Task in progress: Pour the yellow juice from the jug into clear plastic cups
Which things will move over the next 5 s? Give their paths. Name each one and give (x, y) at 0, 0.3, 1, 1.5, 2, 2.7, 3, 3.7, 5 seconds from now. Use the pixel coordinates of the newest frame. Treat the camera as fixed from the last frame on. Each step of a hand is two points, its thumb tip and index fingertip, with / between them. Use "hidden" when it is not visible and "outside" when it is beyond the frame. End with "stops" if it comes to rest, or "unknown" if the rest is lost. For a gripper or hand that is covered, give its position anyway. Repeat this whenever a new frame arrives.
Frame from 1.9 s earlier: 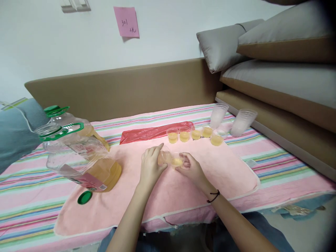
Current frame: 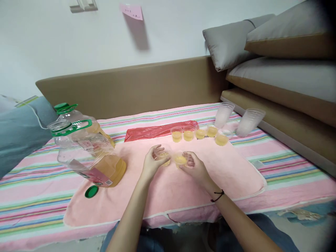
clear plastic cup: (164, 157) (159, 154) (162, 157) (166, 153) (163, 137) stops
clear plastic cup: (181, 159) (180, 160) (182, 156) (191, 152) (189, 151) (189, 153) (189, 153) (203, 146) (207, 139)
left hand: (170, 157)/(162, 145) (164, 154)/(156, 143) (166, 158)/(158, 147) (172, 153)/(162, 144) (167, 139)/(160, 133) (169, 137)/(160, 132) (169, 139)/(158, 131) (206, 151)/(203, 138) unknown
right hand: (179, 165)/(183, 154) (178, 165)/(182, 154) (182, 156)/(184, 145) (191, 152)/(195, 142) (188, 151)/(192, 142) (188, 153)/(191, 143) (189, 153)/(191, 143) (202, 144)/(207, 137) (207, 144)/(210, 139)

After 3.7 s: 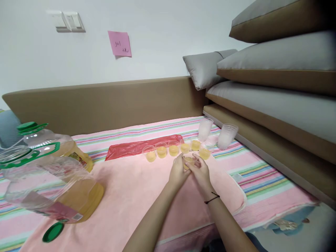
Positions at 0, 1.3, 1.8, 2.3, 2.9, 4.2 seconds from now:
clear plastic cup: (188, 163) (192, 156) stops
right hand: (186, 162)/(192, 153) (192, 162)/(195, 155) (191, 161)/(194, 154) (193, 162)/(198, 155) (210, 157)/(210, 157) (205, 140)/(203, 141)

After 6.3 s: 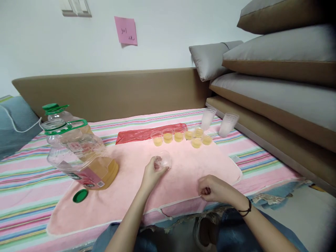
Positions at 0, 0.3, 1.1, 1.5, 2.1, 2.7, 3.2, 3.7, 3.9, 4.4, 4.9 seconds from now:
clear plastic cup: (165, 162) (165, 163) (165, 162) (170, 161) (176, 169) hidden hidden hidden hidden hidden hidden
open juice jug with green handle and pink label: (83, 158) (83, 158) (83, 158) (83, 158) (83, 158) (83, 158) (83, 158) (81, 167) (80, 167) (82, 170) (96, 171)
left hand: (167, 167)/(162, 161) (167, 167)/(162, 160) (167, 166)/(162, 158) (172, 166)/(165, 154) (179, 179)/(170, 157) (51, 196)/(78, 184) (51, 185)/(48, 183) (100, 177)/(61, 170) (99, 175)/(61, 168) (96, 183)/(67, 167) (96, 191)/(77, 164)
right hand: (209, 197)/(206, 201) (206, 182)/(205, 184) (239, 173)/(245, 171) (242, 170)/(246, 168) (202, 160)/(205, 158) (138, 145)/(137, 145) (92, 134)/(76, 137) (81, 149)/(77, 139) (80, 150)/(79, 139) (75, 152)/(84, 141) (99, 172)/(105, 138)

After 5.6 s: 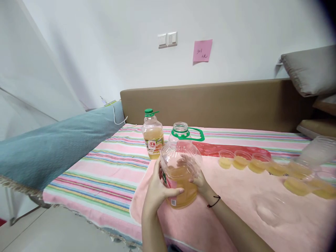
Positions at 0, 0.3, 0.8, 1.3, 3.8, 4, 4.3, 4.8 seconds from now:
open juice jug with green handle and pink label: (181, 168) (191, 173) outside outside hidden hidden outside hidden
left hand: (184, 188)/(166, 154) (195, 203)/(177, 160) unknown
right hand: (188, 181)/(184, 156) (203, 202)/(195, 157) outside unknown

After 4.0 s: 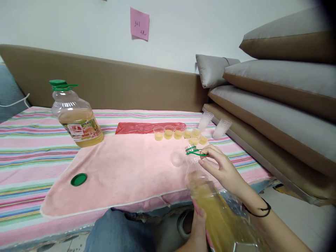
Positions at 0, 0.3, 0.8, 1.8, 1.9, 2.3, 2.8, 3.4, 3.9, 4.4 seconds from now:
open juice jug with green handle and pink label: (218, 209) (217, 210) (225, 209) (227, 208) (227, 208) (228, 209) stops
right hand: (201, 160)/(200, 160) (196, 158)/(196, 159) (198, 156)/(198, 156) (194, 156)/(197, 158) (194, 156)/(196, 158) (193, 156)/(195, 157) (191, 156)/(192, 157) (189, 156)/(194, 159) (189, 155)/(191, 157) (189, 156)/(189, 156)

